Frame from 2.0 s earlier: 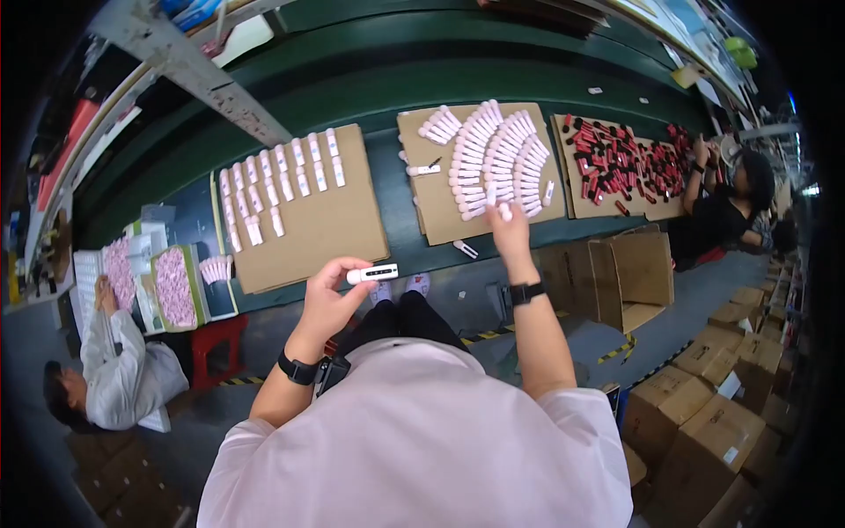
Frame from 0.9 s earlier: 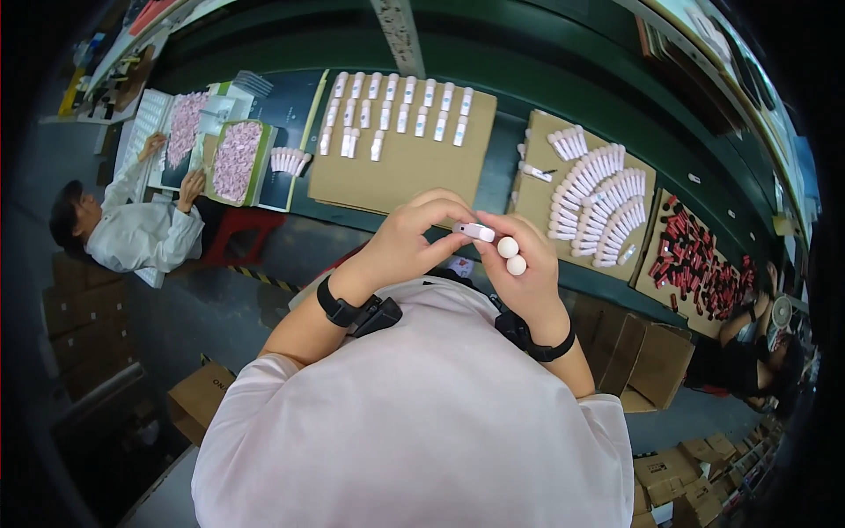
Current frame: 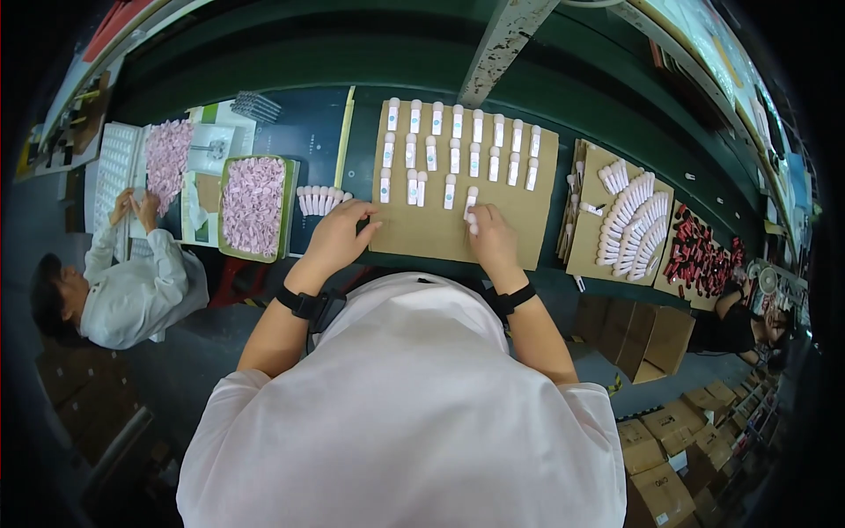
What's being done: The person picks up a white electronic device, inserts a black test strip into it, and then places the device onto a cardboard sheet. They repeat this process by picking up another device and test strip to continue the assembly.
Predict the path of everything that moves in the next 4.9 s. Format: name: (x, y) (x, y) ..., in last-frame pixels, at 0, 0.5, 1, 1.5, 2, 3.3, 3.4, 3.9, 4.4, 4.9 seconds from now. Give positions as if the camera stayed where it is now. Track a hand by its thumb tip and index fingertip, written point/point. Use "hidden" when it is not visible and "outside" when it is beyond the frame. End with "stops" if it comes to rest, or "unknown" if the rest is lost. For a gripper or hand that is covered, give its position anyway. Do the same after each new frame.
white wand-shaped device: (471, 218) (470, 225) (527, 269) (560, 295) (577, 307) (567, 248) (562, 246) (528, 232) (490, 204) (492, 198)
white wand-shaped device: (474, 228) (477, 238) (547, 295) (586, 308) (600, 319) (555, 261) (551, 259) (529, 250) (488, 228) (530, 226)
left hand: (376, 225)/(372, 212) (416, 230)/(422, 209) (494, 278)/(498, 249) (519, 294)/(529, 270) (530, 300)/(549, 280) (519, 241)/(523, 227) (515, 240)/(520, 225) (470, 243)/(470, 217) (421, 240)/(417, 221) (414, 227)/(413, 211)
right hand: (470, 224)/(472, 214) (473, 235)/(477, 198) (510, 281)/(523, 235) (539, 295)/(557, 273) (553, 301)/(573, 283) (537, 254)/(547, 237) (533, 252)/(543, 236) (512, 244)/(513, 231) (483, 224)/(485, 211) (521, 222)/(544, 204)

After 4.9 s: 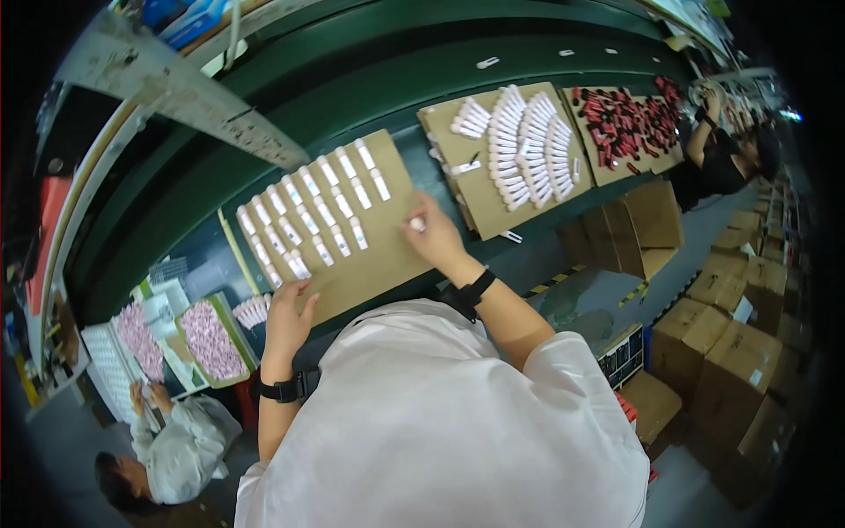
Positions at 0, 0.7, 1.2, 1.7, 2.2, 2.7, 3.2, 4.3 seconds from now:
white wand-shaped device: (419, 224) (352, 284) (355, 309) (353, 334) (351, 331) (360, 302) (378, 226) (374, 225)
white wand-shaped device: (487, 62) (487, 62) (487, 62) (487, 62) (487, 62) (487, 62) (487, 62) (385, 86)
left hand: (313, 298)/(306, 285) (348, 294)/(342, 276) (345, 327)/(333, 307) (352, 341)/(342, 323) (353, 338)/(345, 323) (363, 313)/(355, 294) (330, 292)/(320, 279) (328, 288)/(319, 278)
right hand: (408, 226)/(418, 196) (355, 300)/(327, 240) (374, 308)/(366, 293) (388, 327)/(377, 307) (387, 323)/(375, 308) (375, 301)/(369, 284) (389, 235)/(386, 228) (396, 106)/(390, 93)

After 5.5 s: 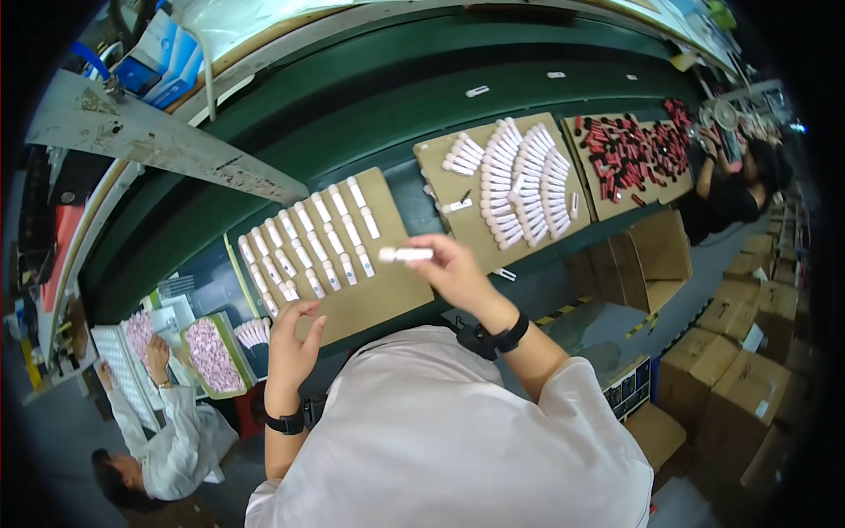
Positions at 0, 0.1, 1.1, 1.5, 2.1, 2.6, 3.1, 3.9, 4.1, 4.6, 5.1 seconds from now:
white wand-shaped device: (407, 253) (382, 305) (215, 449) (223, 444) (322, 347) (331, 326) (378, 255) stops
white wand-shaped device: (477, 91) (477, 91) (477, 91) (477, 91) (477, 91) (477, 91) (477, 91) (477, 91) (360, 124) (364, 129) (330, 233)
left hand: (319, 322)/(313, 307) (330, 321)/(324, 302) (326, 387)/(311, 364) (317, 371)/(302, 356) (320, 332)/(317, 323) (330, 322)/(325, 305) (302, 335)/(295, 322) (317, 326)/(309, 314) (317, 342)/(307, 335) (327, 367)/(316, 361) (311, 329)/(302, 314)
right hand: (410, 260)/(406, 246) (389, 300)/(387, 285) (347, 376)/(334, 358) (353, 362)/(346, 339) (433, 228)/(432, 214) (371, 314)/(369, 307) (394, 259)/(407, 256) (401, 168)/(406, 157) (383, 138)/(383, 124) (383, 126)/(382, 119) (379, 222)/(369, 209)

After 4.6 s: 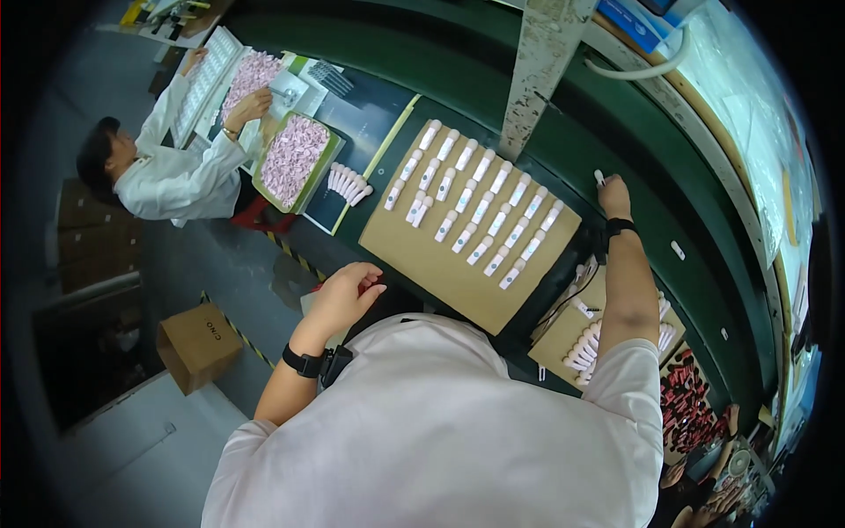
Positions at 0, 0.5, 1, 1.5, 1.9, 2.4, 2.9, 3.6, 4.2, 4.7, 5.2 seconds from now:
white wand-shaped device: (599, 178) (559, 299) (335, 443) (287, 429) (313, 400) (319, 293) (364, 235) (379, 224) stops
white wand-shaped device: (541, 374) (541, 374) (541, 374) (541, 374) (541, 374) (541, 374) (541, 374) (541, 374) (541, 366) (517, 353) (424, 379)
left hand: (380, 290)/(376, 274) (416, 266)/(422, 247) (419, 315)/(437, 299) (396, 321)/(412, 306) (406, 312)/(420, 294) (408, 273)/(416, 255) (381, 231)/(380, 226) (381, 217)/(378, 211) (381, 209)/(374, 200) (418, 252)/(423, 237) (417, 358)/(437, 338)
right hand: (602, 183)/(606, 178) (552, 271)/(557, 253) (444, 330)/(459, 312) (423, 334)/(437, 320) (433, 339)/(453, 323) (435, 308)/(444, 285) (455, 301)/(462, 282) (477, 308)/(483, 296) (532, 368)/(540, 369) (510, 362)/(520, 356) (444, 373)/(461, 361)

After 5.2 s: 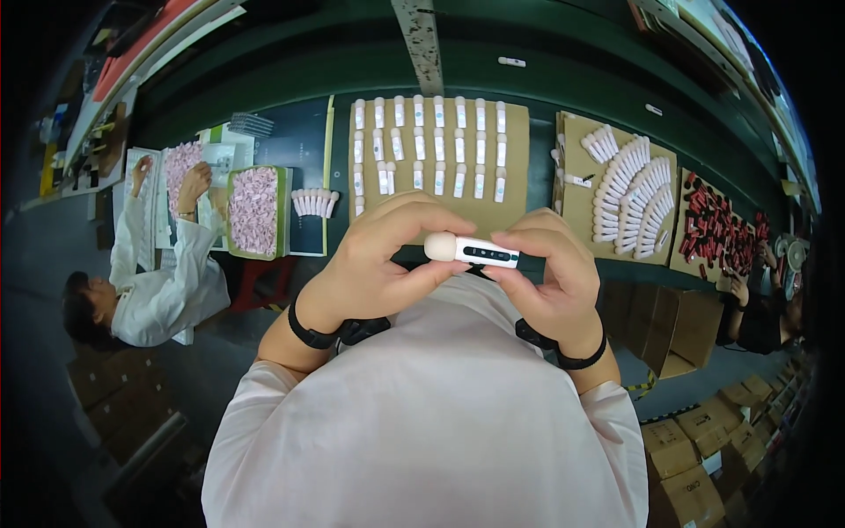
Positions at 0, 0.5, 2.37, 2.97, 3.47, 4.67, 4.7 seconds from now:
white wand-shaped device: (471, 251) (445, 261) hidden (323, 264) (308, 239) hidden hidden
left hand: (456, 267)/(462, 228) (439, 268)/(445, 240) unknown
right hand: (490, 267)/(498, 237) (470, 275)/(478, 244) unknown

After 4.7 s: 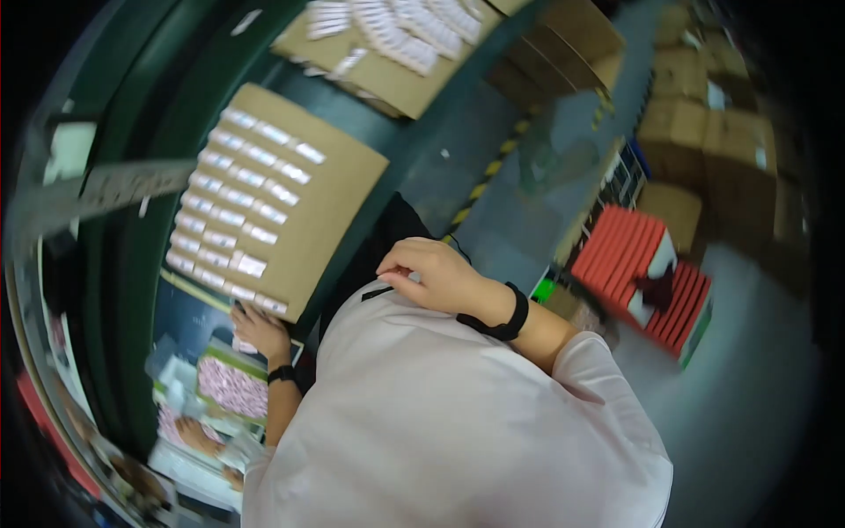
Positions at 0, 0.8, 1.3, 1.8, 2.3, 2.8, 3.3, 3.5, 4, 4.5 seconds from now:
white wand-shaped device: (144, 206) (144, 206) (144, 206) (131, 240) (123, 295) (250, 351) (357, 317) (383, 306) (378, 285) (320, 285)
left hand: (265, 313)/(241, 299) (237, 311)/(213, 305) (160, 281)/(140, 281) (152, 249)/(141, 242) (149, 292)/(142, 292) (264, 347)/(236, 345) (363, 312)/(324, 305) (386, 299)/(354, 290) (386, 292)/(345, 281) (313, 319)/(299, 313)
right hand: (390, 274)/(389, 270) (457, 242)/(456, 237) (412, 227)/(410, 223) (395, 272)/(395, 263) (316, 253)/(309, 244) (295, 308)/(253, 298) (396, 276)/(359, 252) (417, 267)/(384, 242) (408, 253)/(378, 232) (337, 281)/(331, 268)

